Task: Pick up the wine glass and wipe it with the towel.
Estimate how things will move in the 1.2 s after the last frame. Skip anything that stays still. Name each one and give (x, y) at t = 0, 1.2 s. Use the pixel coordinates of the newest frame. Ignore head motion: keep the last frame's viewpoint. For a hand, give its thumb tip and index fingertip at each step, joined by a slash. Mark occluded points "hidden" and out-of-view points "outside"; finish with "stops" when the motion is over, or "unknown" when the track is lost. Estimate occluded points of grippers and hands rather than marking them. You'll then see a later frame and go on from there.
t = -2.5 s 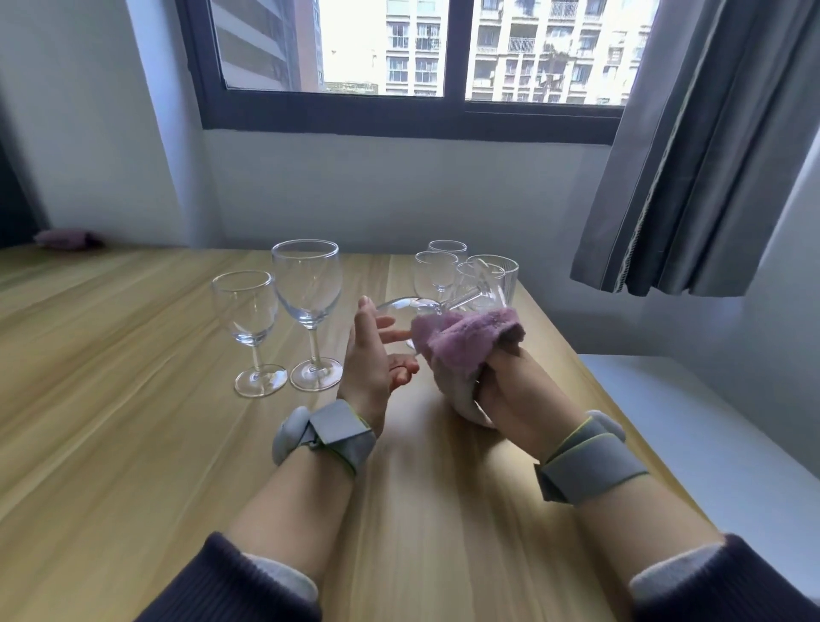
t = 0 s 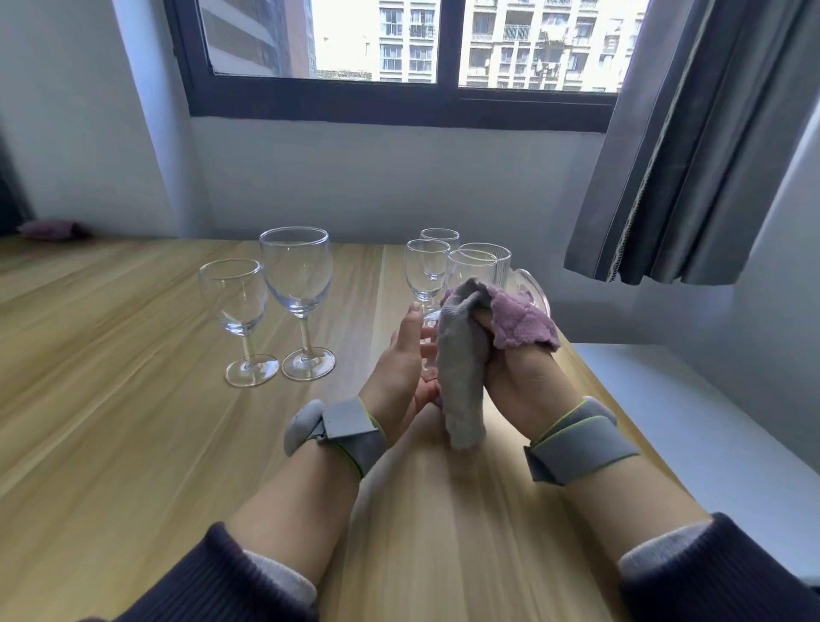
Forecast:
pink and grey towel: (477, 340) (483, 359)
medium clear wine glass: (438, 340) (487, 327)
left hand: (419, 303)/(447, 329) (410, 320)/(445, 381)
right hand: (471, 310)/(465, 290) (429, 326)/(447, 311)

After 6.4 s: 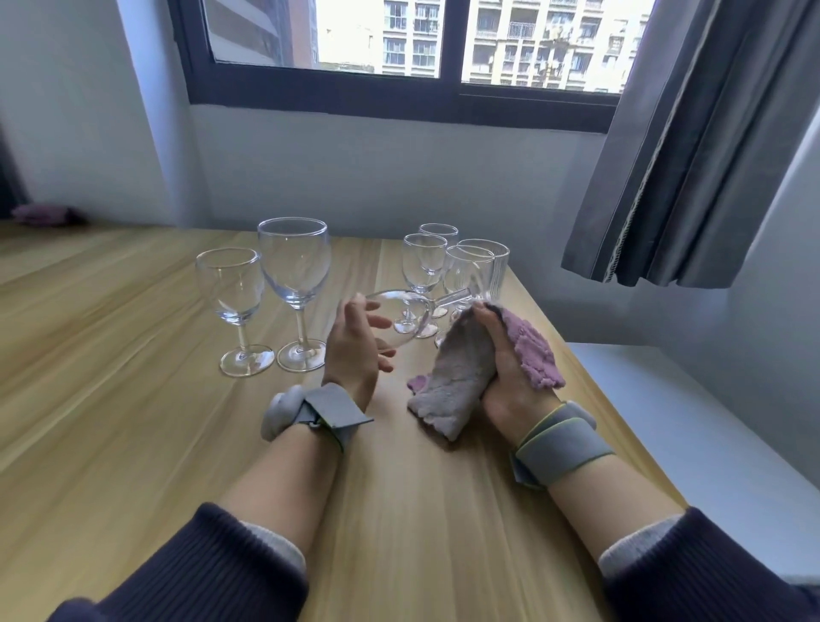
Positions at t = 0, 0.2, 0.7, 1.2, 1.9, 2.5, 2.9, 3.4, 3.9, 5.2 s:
pink and grey towel: (477, 365) (478, 362) (482, 363) (484, 343) (471, 361) (483, 350) (486, 352) (492, 358) (488, 374) (482, 354)
medium clear wine glass: (413, 312) (408, 320) (407, 323) (413, 333) (417, 320) (424, 330) (424, 326) (432, 332) (429, 327) (420, 343)
left hand: (354, 297)/(381, 306) (351, 294)/(380, 306) (374, 286)/(383, 299) (376, 292)/(385, 315) (387, 282)/(399, 293) (377, 295)/(407, 317) (383, 284)/(403, 305) (392, 290)/(410, 312) (395, 290)/(408, 300) (373, 310)/(402, 342)
right hand: (456, 299)/(457, 314) (462, 299)/(460, 312) (474, 301)/(462, 305) (483, 319)/(479, 313) (464, 316)/(471, 296) (489, 311)/(491, 327) (496, 325)/(489, 263) (493, 314)/(495, 320) (482, 324)/(467, 338) (486, 311)/(484, 327)

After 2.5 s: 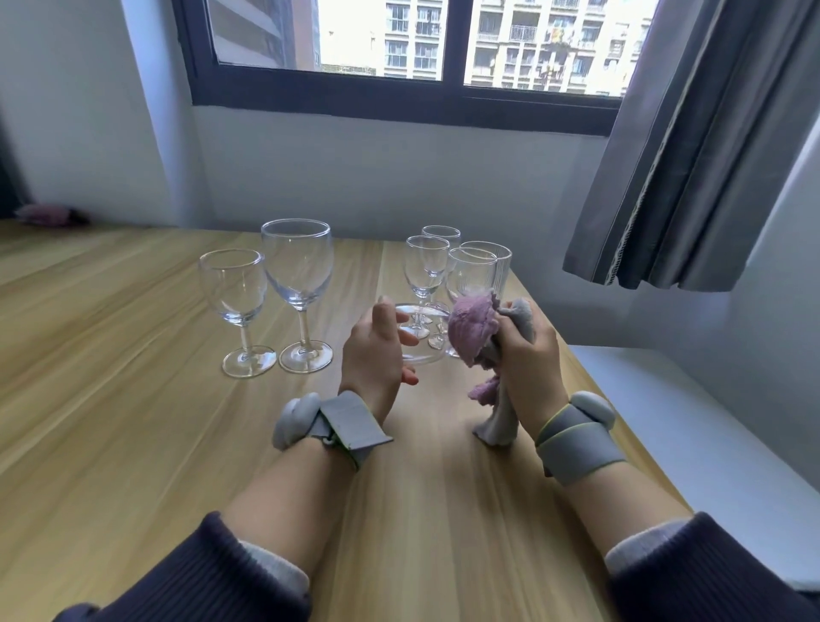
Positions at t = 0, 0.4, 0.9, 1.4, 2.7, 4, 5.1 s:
pink and grey towel: (486, 353) (488, 354) (494, 360) (490, 376) (485, 357) (469, 395) (457, 400)
medium clear wine glass: (427, 332) (427, 327) (434, 334) (432, 329) (423, 345) (411, 323) (365, 314)
left hand: (380, 297)/(409, 319) (386, 286)/(406, 307) (395, 292)/(413, 314) (398, 292)/(411, 302) (376, 312)/(405, 344) (413, 275)/(389, 281) (388, 341)/(355, 303)
right hand: (492, 314)/(493, 329) (498, 328)/(492, 265) (496, 316)/(498, 322) (485, 326)/(470, 340) (489, 313)/(486, 330) (489, 334)/(490, 370) (466, 346)/(479, 379)

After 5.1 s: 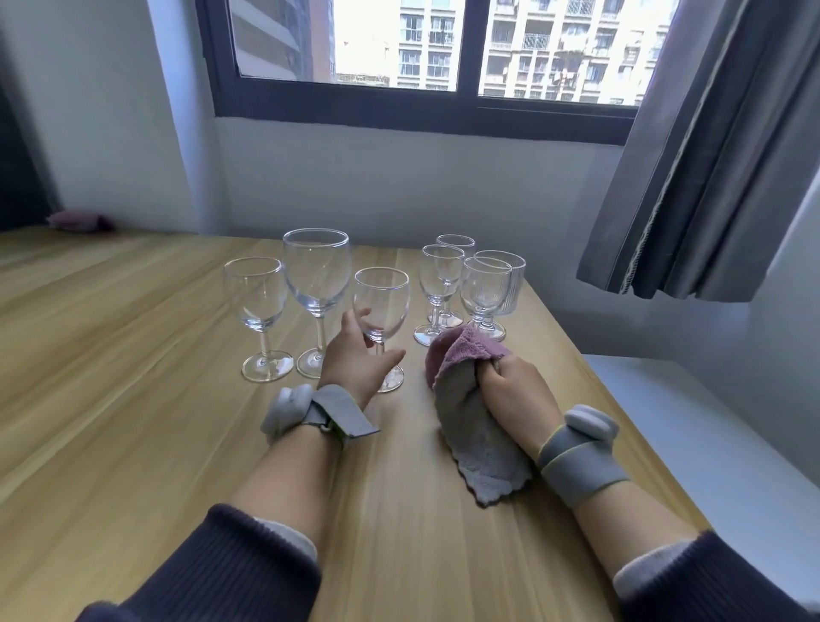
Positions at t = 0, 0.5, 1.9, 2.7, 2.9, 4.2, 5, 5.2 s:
pink and grey towel: (471, 408) (470, 409) (472, 408) (500, 403) (499, 405) (532, 336) (505, 345) (500, 347)
medium clear wine glass: (381, 321) (376, 311) (348, 308) (327, 320) stops
small clear wine glass: (439, 290) (439, 290) (439, 290) (439, 290) (439, 290) (457, 309) (461, 335) (450, 333)
left hand: (403, 348)/(371, 310) (383, 360)/(365, 344) (395, 362)/(387, 347) (435, 366)/(429, 346) (441, 359)/(439, 332) (440, 339)/(439, 353) (437, 334)/(437, 333) (438, 336)/(436, 334)
right hand: (480, 355)/(493, 388) (474, 357)/(491, 391) (479, 358)/(495, 391) (513, 366)/(526, 353) (510, 361)/(534, 322) (604, 295)/(551, 298) (497, 332)/(498, 299) (487, 327)/(501, 301)

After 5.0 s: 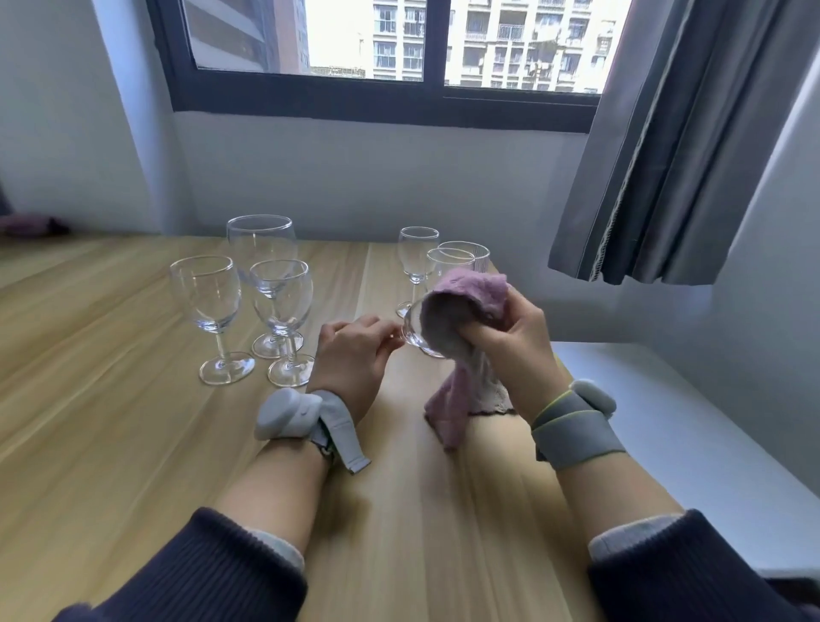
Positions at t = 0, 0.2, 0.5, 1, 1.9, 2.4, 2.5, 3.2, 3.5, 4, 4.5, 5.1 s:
pink and grey towel: (464, 336) (459, 339) (463, 339) (462, 360) (470, 341) (464, 341) (463, 342) (458, 336) (469, 332) (463, 358) (469, 327) (464, 353)
small clear wine glass: (423, 328) (411, 327) (420, 330) (431, 337) (419, 343) (416, 339) (418, 341) (413, 351) (422, 344) (428, 345) (419, 353) (425, 348)
left hand: (399, 328)/(400, 327) (398, 331)/(399, 329) (400, 338)/(403, 336) (412, 341)/(411, 343) (384, 295)/(413, 337) (388, 312)/(387, 328) (389, 312)/(390, 324) (382, 330)/(380, 343) (383, 313)/(385, 334) (415, 308)/(399, 323) (388, 314)/(401, 349) (387, 299)/(385, 327)
right hand: (455, 323)/(456, 290) (446, 319)/(460, 292) (440, 353)/(438, 336) (432, 364)/(439, 353) (457, 301)/(465, 316) (465, 294)/(466, 316) (474, 294)/(473, 309) (482, 287)/(475, 332) (495, 287)/(478, 321) (480, 319)/(474, 335) (491, 286)/(478, 334) (484, 308)/(478, 329)

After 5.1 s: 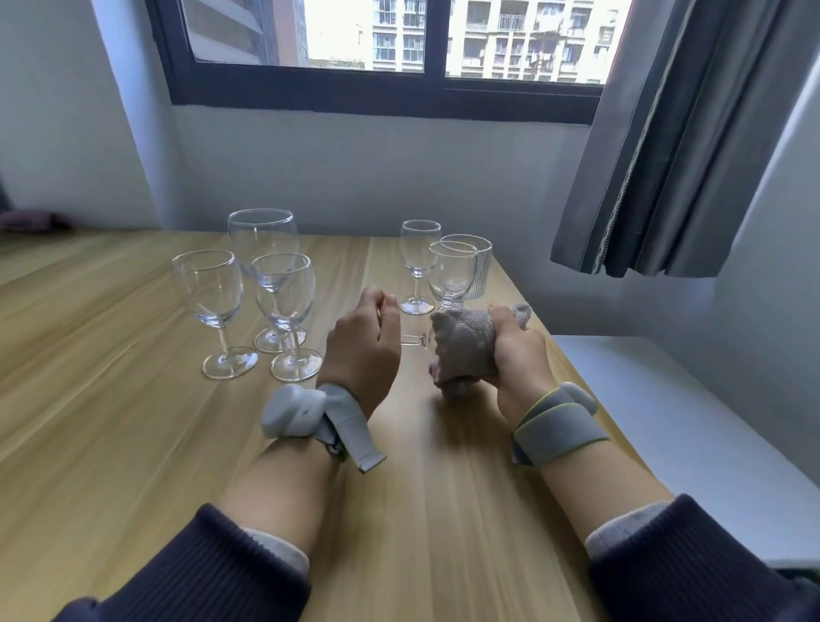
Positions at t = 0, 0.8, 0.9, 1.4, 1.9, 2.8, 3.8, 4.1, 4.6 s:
pink and grey towel: (468, 346) (472, 320) (473, 325) (469, 338) (472, 323) (466, 329) (463, 347) (448, 343) (451, 351)
small clear wine glass: (428, 341) (422, 343) (424, 345) (425, 337) (423, 342) (419, 340) (423, 338) (411, 335) (420, 334)
left hand: (391, 292)/(388, 320) (396, 340)/(403, 348) (394, 341)/(400, 343) (392, 302)/(397, 323) (393, 340)/(391, 344) (381, 340)/(387, 336) (390, 311)/(400, 316) (374, 308)/(383, 313) (381, 310)/(391, 312)
right hand: (487, 301)/(481, 322) (494, 274)/(478, 326) (496, 281)/(477, 318) (497, 293)/(480, 319) (497, 279)/(485, 325) (498, 280)/(486, 333) (475, 303)/(469, 321) (450, 300)/(442, 319) (442, 304)/(441, 317)

